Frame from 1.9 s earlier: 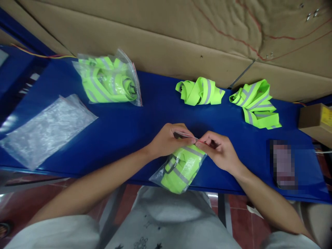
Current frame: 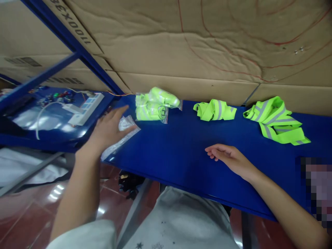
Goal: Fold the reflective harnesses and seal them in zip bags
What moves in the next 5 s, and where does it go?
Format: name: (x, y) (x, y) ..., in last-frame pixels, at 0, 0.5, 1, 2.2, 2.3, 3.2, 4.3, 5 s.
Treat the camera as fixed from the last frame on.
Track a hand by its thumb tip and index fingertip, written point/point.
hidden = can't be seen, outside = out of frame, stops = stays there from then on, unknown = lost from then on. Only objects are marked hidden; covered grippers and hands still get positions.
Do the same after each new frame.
clear zip bag: (123, 133) (156, 150) (202, 144) (196, 146) (196, 146) (196, 144) (169, 130) (172, 131)
clear zip bag: (117, 140) (135, 149) (131, 145) stops
neon reflective harness with black buckle: (215, 111) (215, 111) (215, 111) (215, 111) (215, 111) (215, 111) (211, 113) (217, 141)
left hand: (135, 126)/(128, 107) (155, 168)/(162, 159) (183, 170)/(183, 149) (222, 172)/(224, 131) (223, 172)/(224, 130) (214, 160)/(226, 137) (193, 133)/(192, 111) (222, 176)/(227, 169)
right hand: (211, 150)/(205, 150) (204, 155)/(200, 157) (220, 141)/(215, 145) (218, 144)/(218, 148) (219, 143)/(220, 148) (219, 145)/(224, 149) (212, 119)/(219, 105) (221, 142)/(222, 126)

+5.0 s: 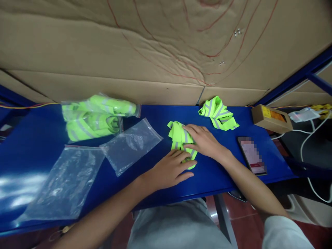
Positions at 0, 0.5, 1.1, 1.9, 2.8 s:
neon reflective harness with black buckle: (183, 142) (184, 154) (174, 162) stops
left hand: (193, 174)/(196, 165) (195, 202)/(196, 177) (183, 182)/(182, 172) (185, 165)/(183, 154) (173, 156)/(171, 140)
right hand: (186, 142)/(184, 127) (191, 135)/(189, 126) (198, 134)/(196, 122) (202, 128)/(205, 116) (207, 131)/(204, 121)

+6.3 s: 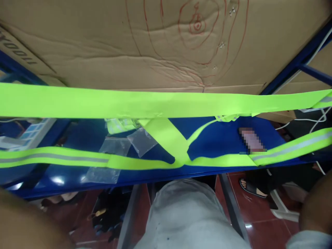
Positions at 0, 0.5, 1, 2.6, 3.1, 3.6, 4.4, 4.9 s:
neon reflective harness with black buckle: hidden hidden (184, 133) (159, 103) (137, 97) (169, 103) (186, 137) (184, 139)

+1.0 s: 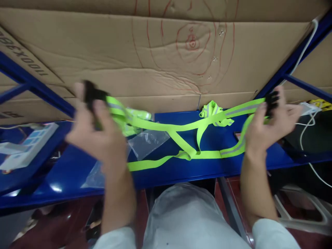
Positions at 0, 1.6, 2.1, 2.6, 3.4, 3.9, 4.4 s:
neon reflective harness with black buckle: (182, 135) (159, 108) (139, 104) (168, 109) (183, 139) stops
right hand: (263, 106)/(280, 87) (181, 152)/(169, 135) (211, 117)/(208, 113) (230, 99)/(231, 96) (191, 111)/(194, 103) (193, 114)/(195, 114) (196, 113)/(198, 115)

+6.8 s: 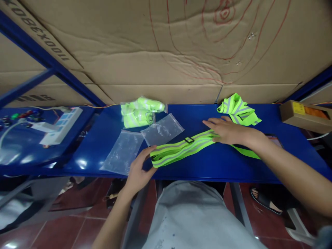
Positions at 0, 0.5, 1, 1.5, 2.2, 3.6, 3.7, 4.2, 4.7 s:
neon reflective harness with black buckle: (192, 145) (202, 147) (200, 147) (203, 145) (201, 156) (202, 165) (203, 165) (207, 161) (199, 160)
left hand: (156, 162)/(155, 147) (148, 158)/(143, 144) (147, 156)/(149, 159) (150, 151)/(149, 143) (147, 151)/(173, 123) (172, 164)/(196, 143) (172, 160)/(196, 139) (174, 153)/(188, 131) (168, 141)/(173, 118)
right hand: (212, 140)/(201, 124) (163, 166)/(163, 145) (167, 170)/(165, 153) (171, 166)/(170, 149) (192, 171)/(174, 125) (175, 164)/(165, 151) (176, 163)/(167, 152) (175, 152)/(169, 149) (189, 155)/(161, 138)

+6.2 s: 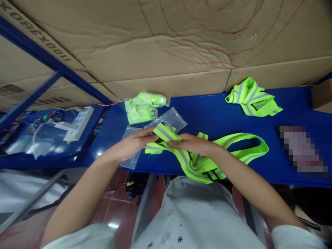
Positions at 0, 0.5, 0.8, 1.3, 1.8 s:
neon reflective harness with black buckle: (202, 156) (204, 154) (203, 154) (200, 152) (198, 149)
left hand: (161, 137)/(165, 132) (161, 132)/(162, 127) (161, 132)/(163, 127) (152, 125)/(149, 115) (159, 119)/(155, 108)
right hand: (166, 144)/(168, 149) (168, 147)/(167, 148) (167, 147)/(166, 148) (170, 145)/(169, 139) (165, 144)/(166, 144)

